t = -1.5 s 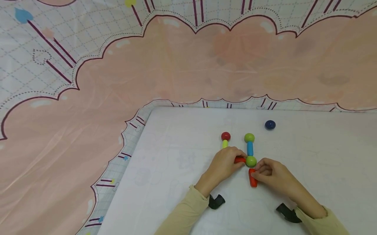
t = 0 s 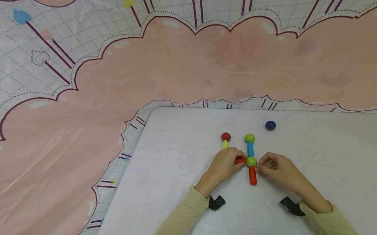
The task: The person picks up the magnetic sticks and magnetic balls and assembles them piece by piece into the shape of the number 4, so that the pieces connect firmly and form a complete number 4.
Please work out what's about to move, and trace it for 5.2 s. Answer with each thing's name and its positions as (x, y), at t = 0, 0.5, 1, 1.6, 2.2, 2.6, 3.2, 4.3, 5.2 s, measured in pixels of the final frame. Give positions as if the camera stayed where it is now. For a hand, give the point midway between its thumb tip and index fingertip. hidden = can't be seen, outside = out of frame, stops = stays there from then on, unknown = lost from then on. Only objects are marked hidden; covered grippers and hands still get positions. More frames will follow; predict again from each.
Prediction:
dark blue magnetic ball: (270, 125) (270, 125) (270, 125) (270, 125) (270, 125) (270, 126) (270, 126) (272, 132) (271, 142)
left hand: (242, 162) (242, 162) (242, 162) (242, 161) (242, 162) (242, 162) (242, 161) (245, 163) (251, 172)
right hand: (253, 167) (258, 158) (261, 148) (261, 138) (262, 132) (264, 128) (264, 127) (267, 132) (265, 143)

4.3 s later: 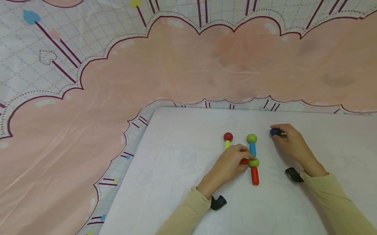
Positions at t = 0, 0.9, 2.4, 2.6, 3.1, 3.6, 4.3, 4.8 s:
dark blue magnetic ball: (275, 133) (274, 142) (270, 173) (270, 175) (268, 181) (264, 189) (263, 190) (260, 189)
left hand: (247, 163) (253, 172) (252, 168) (252, 170) stops
right hand: (269, 132) (268, 144) (263, 174) (263, 177) (261, 183) (256, 188) stops

